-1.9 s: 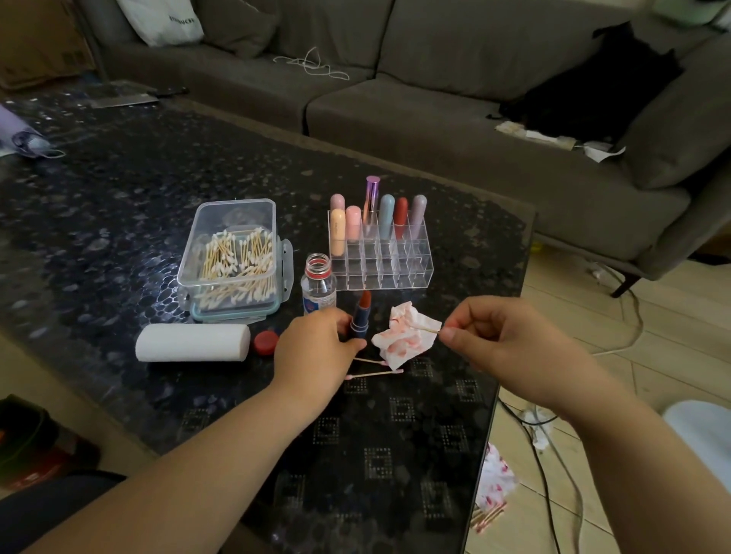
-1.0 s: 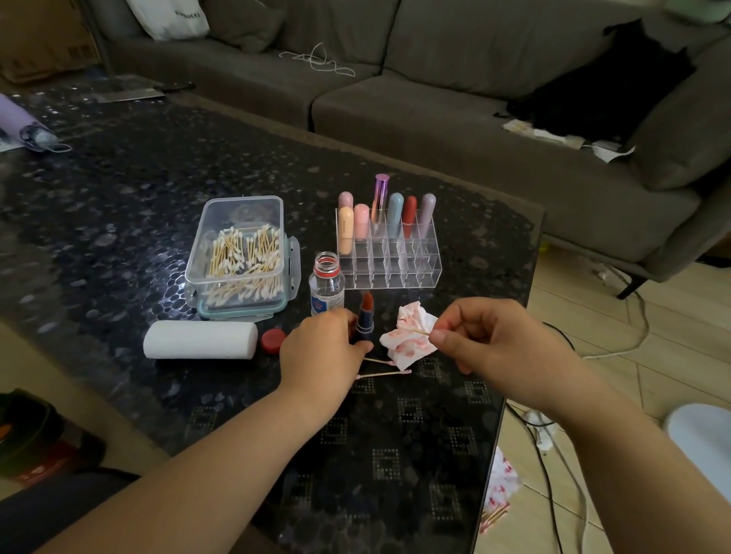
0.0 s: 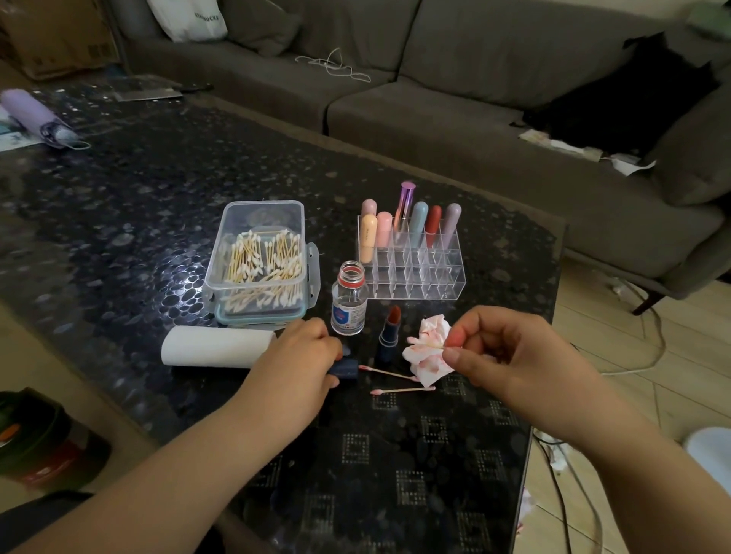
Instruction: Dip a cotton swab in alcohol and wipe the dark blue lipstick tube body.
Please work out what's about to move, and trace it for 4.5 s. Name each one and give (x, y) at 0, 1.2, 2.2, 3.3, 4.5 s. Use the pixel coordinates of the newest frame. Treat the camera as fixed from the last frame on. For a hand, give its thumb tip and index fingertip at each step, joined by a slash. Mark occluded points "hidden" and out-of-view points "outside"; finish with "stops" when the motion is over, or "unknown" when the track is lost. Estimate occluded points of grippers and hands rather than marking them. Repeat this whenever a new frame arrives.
dark blue lipstick cap: (343, 368) (362, 351) (360, 350) (360, 357) (343, 352)
wooden cotton swab: (436, 348) (420, 371) (407, 364) (405, 371) (437, 366)
left hand: (348, 363)/(356, 333) (367, 357)/(388, 336) (365, 366)/(390, 336) (372, 369)/(389, 342) (353, 361)/(368, 339)
right hand: (436, 355)/(444, 360) (412, 381)/(422, 391) (413, 376)/(420, 387) (406, 378)/(419, 390) (429, 364)/(432, 372)

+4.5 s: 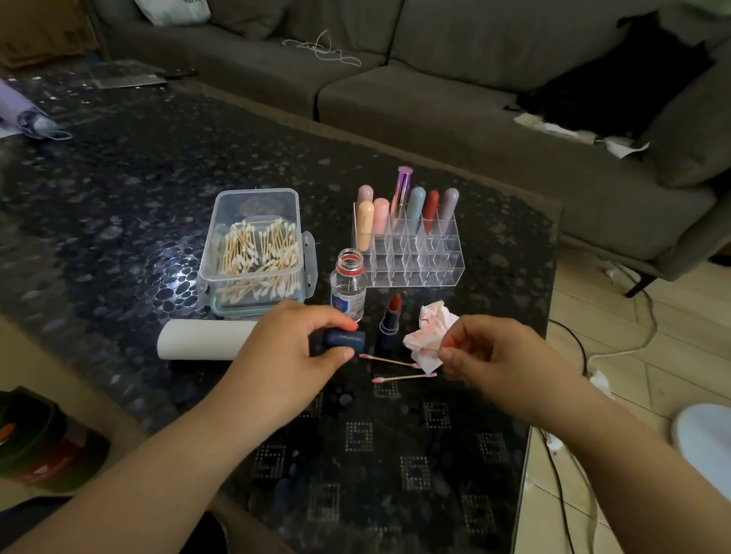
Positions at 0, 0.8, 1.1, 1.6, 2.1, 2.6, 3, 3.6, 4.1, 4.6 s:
dark blue lipstick tube body: (388, 327) (388, 327) (390, 322) (401, 296) (414, 299) (403, 292) (322, 290) (228, 285) (245, 286) (361, 301)
dark blue lipstick cap: (344, 340) (339, 345) (339, 340) hidden hidden hidden hidden hidden (382, 268) (414, 291)
wooden cotton swab: (440, 352) (408, 396) stops
left hand: (355, 349)/(369, 326) (353, 340)/(355, 302) (352, 367)/(342, 323) (420, 342)/(400, 332) (436, 362)/(405, 326) (415, 347)/(405, 321) (345, 319)/(353, 309) (283, 309)/(274, 285) (298, 315)/(298, 289) (371, 325)/(372, 296)
right hand: (431, 351)/(434, 358) (396, 339)/(413, 317) (376, 319)/(386, 306) (406, 295)/(403, 312) (410, 298)/(407, 315) (413, 297)/(393, 300) (377, 298)/(358, 271) (330, 338)/(312, 305) (381, 270)/(381, 248) (413, 296)/(410, 273)

